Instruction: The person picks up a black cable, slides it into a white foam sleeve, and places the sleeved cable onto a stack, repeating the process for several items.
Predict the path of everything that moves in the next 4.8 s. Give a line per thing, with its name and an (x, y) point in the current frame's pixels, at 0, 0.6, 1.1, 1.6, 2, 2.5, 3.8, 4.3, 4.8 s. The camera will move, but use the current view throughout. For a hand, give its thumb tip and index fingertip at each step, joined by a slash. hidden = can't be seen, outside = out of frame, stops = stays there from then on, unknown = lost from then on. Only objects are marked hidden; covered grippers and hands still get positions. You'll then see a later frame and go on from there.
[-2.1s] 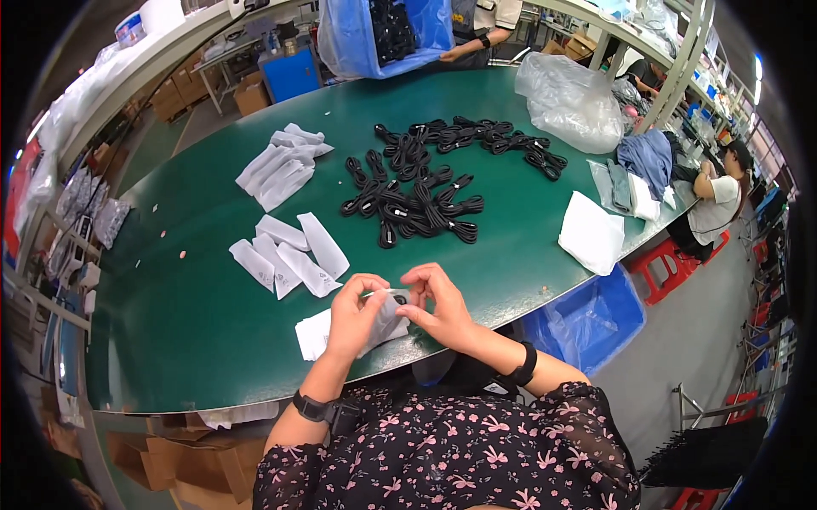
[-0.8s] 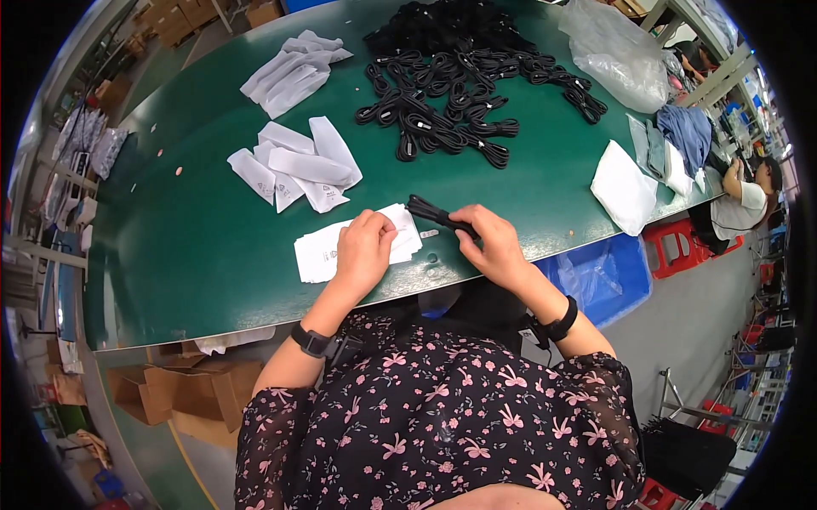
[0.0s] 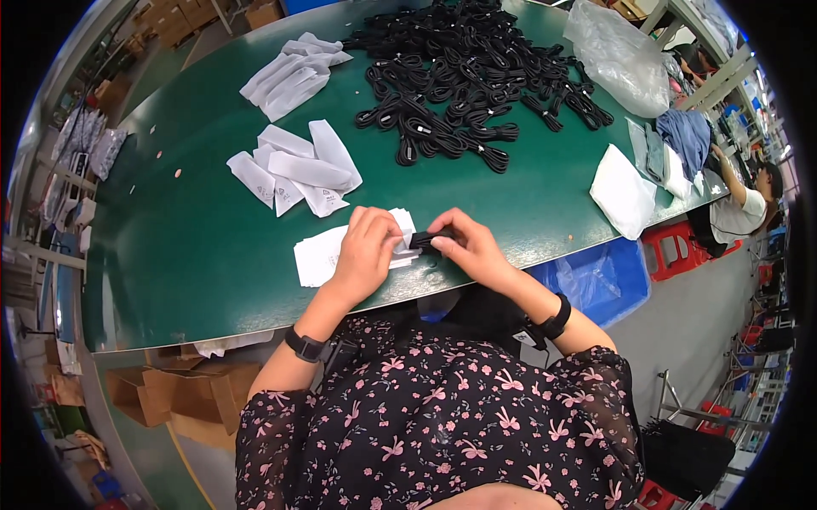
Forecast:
white foam sleeve: (396, 242) (308, 165) (305, 199) stops
coiled black cable: (486, 153) (484, 147) (457, 194) (431, 239) (438, 238) hidden hidden hidden hidden
white foam sleeve: hidden (359, 246) (359, 246) (336, 253) (402, 241) (315, 159) (309, 150) stops
coiled black cable: hidden hidden (427, 155) (427, 155) (427, 155) (422, 149) (438, 230) hidden hidden
white foam sleeve: hidden hidden hidden hidden hidden (358, 248) (402, 239) (408, 205) (402, 176)
left hand: (396, 239)/(393, 233) (279, 150)/(287, 145) (385, 223)/(382, 212) (395, 238)/(392, 234) (403, 231)/(398, 229) (287, 141)/(285, 136) (406, 230)/(399, 228) (291, 150)/(294, 151) (284, 144)/(279, 145)
right hand: (436, 247)/(432, 234) (483, 154)/(487, 132) (468, 205)/(470, 200) (452, 250)/(444, 229) (432, 244)/(425, 223) (420, 162)/(429, 138) (434, 238)/(433, 220) (424, 177)/(425, 177) (415, 150)/(418, 157)

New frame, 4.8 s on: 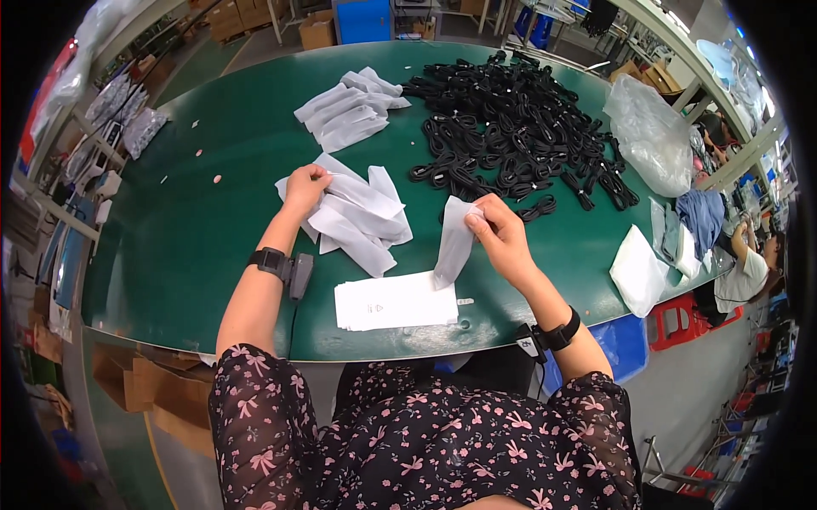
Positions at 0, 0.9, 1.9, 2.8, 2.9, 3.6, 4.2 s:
white foam sleeve: (454, 241) (375, 179) hidden hidden hidden hidden hidden
pile of white sleeved cables: (347, 212) (346, 203) (334, 159) stops
coiled black cable: hidden hidden (443, 191) (472, 280) (470, 285) (475, 299) hidden
white foam sleeve: (394, 301) (394, 301) (394, 301) (385, 302) (386, 302) (463, 306) (444, 273)
left hand: (332, 178)/(326, 177) (350, 259)/(345, 198) (388, 244)/(385, 227) (434, 293)/(431, 290) (433, 292)/(430, 289) (443, 292)/(442, 288) (402, 233)/(404, 227)
right hand: (469, 217)/(469, 223) (375, 253)/(384, 195) (448, 210)/(449, 197) (487, 301)/(484, 274) (487, 304)/(484, 278) (474, 307)/(469, 289) (469, 267)/(476, 244)

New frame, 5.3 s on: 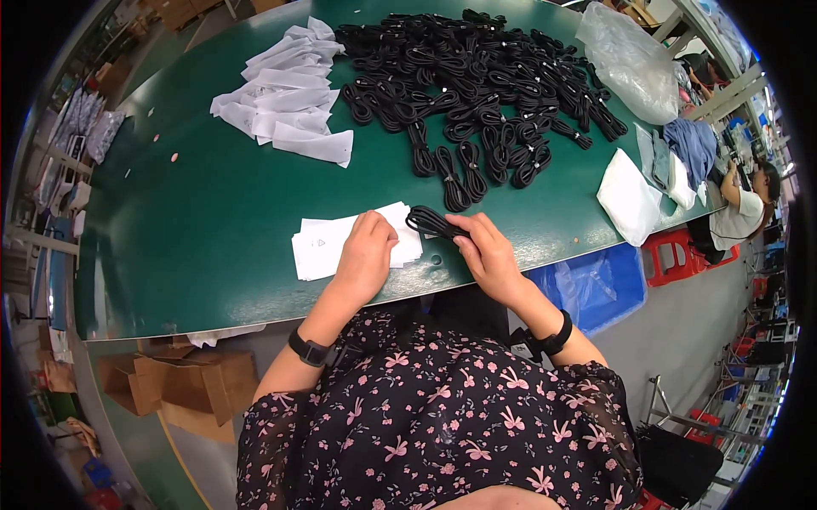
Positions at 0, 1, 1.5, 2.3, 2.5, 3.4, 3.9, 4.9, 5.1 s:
coiled black cable: (437, 223) (426, 240) hidden hidden hidden hidden hidden hidden hidden
white foam sleeve: (334, 245) (396, 243) (317, 155) (280, 176) stops
coiled black cable: (449, 178) (449, 178) (446, 169) (437, 230) (435, 240) (432, 243) (403, 231) hidden hidden
white foam sleeve: hidden hidden (357, 242) (334, 247) (333, 246) (402, 245) (384, 241) (297, 156) (297, 156)
coiled black cable: (471, 171) (471, 171) (471, 171) (471, 171) (471, 171) (471, 171) (471, 171) (463, 179) (448, 209)
left hand: (394, 238)/(387, 234) (391, 229)/(387, 226) (293, 138)/(296, 129) (398, 233)/(392, 231) (392, 230)/(388, 228) (401, 233)/(398, 230) (393, 214)/(394, 216) (416, 242)/(412, 234) (411, 238)/(403, 235)
right hand: (459, 240)/(451, 218) (427, 245)/(424, 225) (445, 200)/(451, 176) (463, 247)/(462, 229) (462, 254)/(456, 238) (431, 253)/(430, 233) (408, 251)/(417, 230) (483, 191)/(487, 181) (477, 220)/(477, 209)

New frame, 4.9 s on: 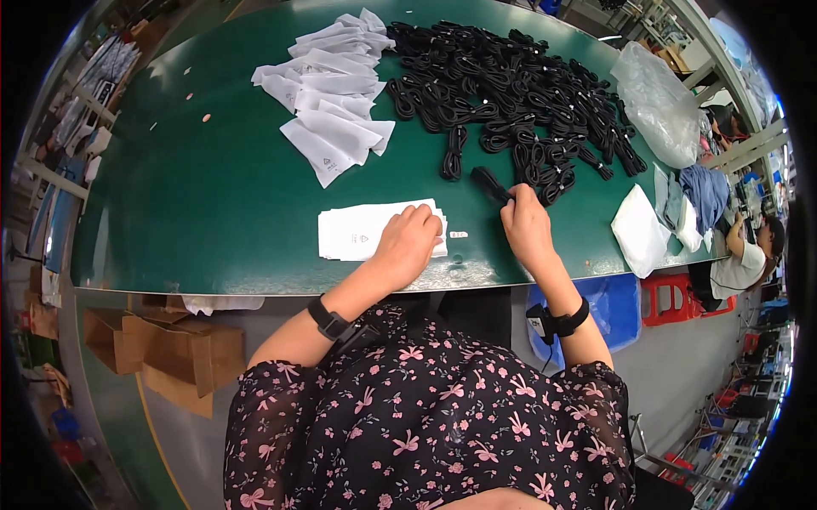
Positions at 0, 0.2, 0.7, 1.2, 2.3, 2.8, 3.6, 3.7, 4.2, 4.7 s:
coiled black cable: (493, 187) (475, 213) (463, 253) (440, 197) hidden hidden hidden hidden hidden hidden
white foam sleeve: (364, 231) (364, 232) (429, 252) (408, 223) (333, 129) (333, 129) hidden hidden hidden hidden
coiled black cable: (453, 152) (453, 152) (453, 152) (453, 152) (469, 232) (467, 245) hidden hidden hidden hidden
white foam sleeve: hidden hidden hidden hidden (354, 233) (428, 240) (355, 133) (354, 134) (348, 138) (348, 138)
coiled black cable: hidden hidden hidden hidden hidden hidden hidden hidden (525, 181) (460, 239)
white foam sleeve: hidden hidden hidden hidden hidden hidden (389, 229) (389, 229) (355, 231) (412, 233)
coiled black cable: hidden hidden hidden hidden (527, 170) (527, 170) (529, 146) (529, 157) (496, 193) (496, 193)
left hand: (439, 240)/(436, 231) (434, 235)/(428, 230) (433, 233)/(431, 229) (418, 187)/(420, 186) (420, 231)/(416, 229) (426, 233)/(423, 231) (353, 120)/(351, 112) (376, 152)/(369, 138) (422, 231)/(418, 226) (415, 224)/(410, 220)
right hand: (509, 202)/(513, 193) (499, 228)/(501, 218) (480, 251)/(476, 242) (446, 207)/(448, 180) (482, 247)/(482, 226) (460, 253)/(457, 232) (504, 171)/(516, 152) (516, 181)/(528, 165) (523, 200)/(532, 191) (484, 248)/(480, 235)

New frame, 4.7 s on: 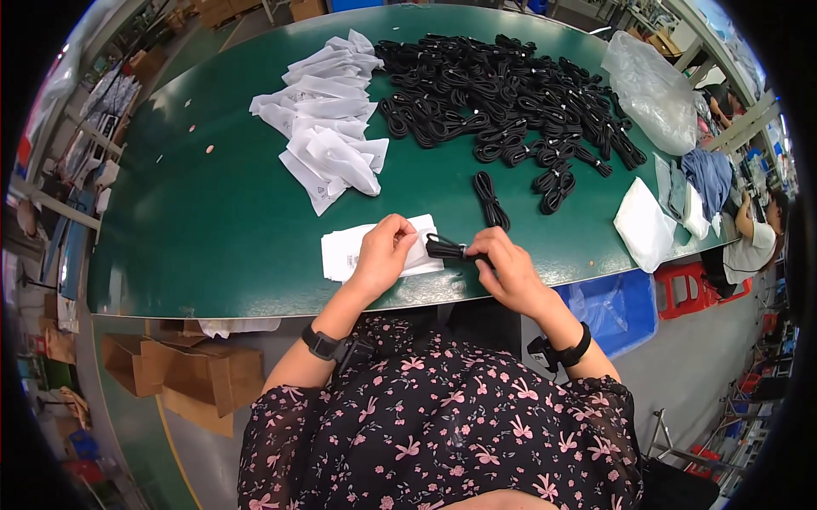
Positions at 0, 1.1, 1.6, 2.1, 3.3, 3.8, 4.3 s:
coiled black cable: (457, 250) (446, 207) hidden hidden hidden hidden hidden
white foam sleeve: (411, 247) (429, 222) (362, 160) (362, 160) (362, 160) hidden hidden
coiled black cable: (490, 201) hidden (484, 195) (473, 221) (459, 232) hidden hidden
white foam sleeve: hidden (375, 246) (375, 246) (353, 251) (418, 239) (406, 202) (325, 163)
left hand: (414, 238)/(408, 235) (427, 202)/(423, 199) (350, 163)/(342, 151) (425, 252)/(421, 246) (426, 230)/(421, 225) (379, 160)/(388, 162) (294, 136)/(296, 136)
right hand: (482, 257)/(476, 245) (448, 225)/(446, 207) (494, 207)/(510, 194) (486, 238)/(497, 225) (455, 245)/(452, 222) (457, 221)/(455, 191) (546, 205)/(557, 191)

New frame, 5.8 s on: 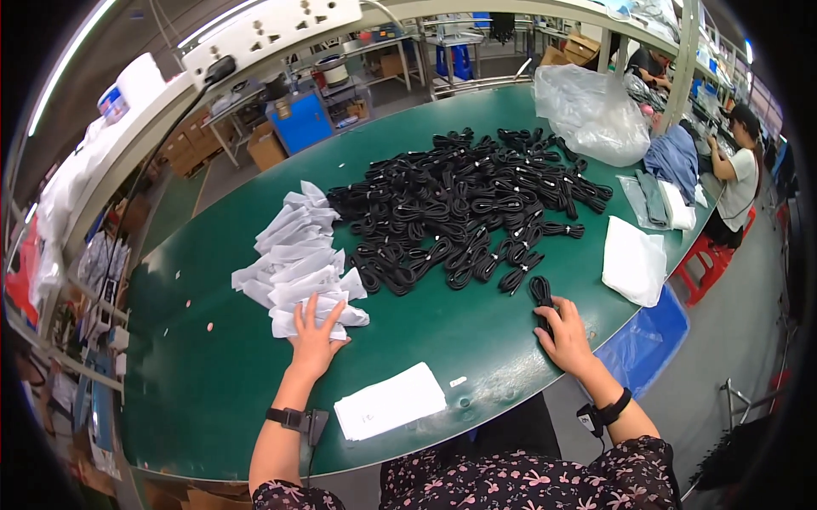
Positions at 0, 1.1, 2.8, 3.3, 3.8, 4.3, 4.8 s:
pile of white sleeved cables: (291, 280) (284, 256) stops
coiled black cable: (543, 303) (543, 304) (453, 391) (440, 382) hidden hidden hidden
white foam sleeve: (389, 400) (389, 400) (370, 404) (426, 389) (398, 351) (328, 321) (328, 321)
coiled black cable: (520, 272) (520, 272) (520, 272) (520, 272) (520, 272) (512, 290) (461, 381)
white foam sleeve: hidden hidden hidden hidden (404, 406) (404, 406) (368, 411)
left hand: (344, 344)/(343, 307) (344, 338)/(334, 310) (418, 388)/(416, 387) (416, 382)/(414, 382) (376, 336)/(385, 329) (422, 385)/(417, 377) (417, 385)/(414, 385)
right hand: (539, 329)/(541, 308) (553, 320)/(553, 303) (468, 384)/(467, 375) (459, 384)/(447, 376) (446, 352)/(437, 329) (514, 302)/(518, 290) (470, 381)/(462, 361)

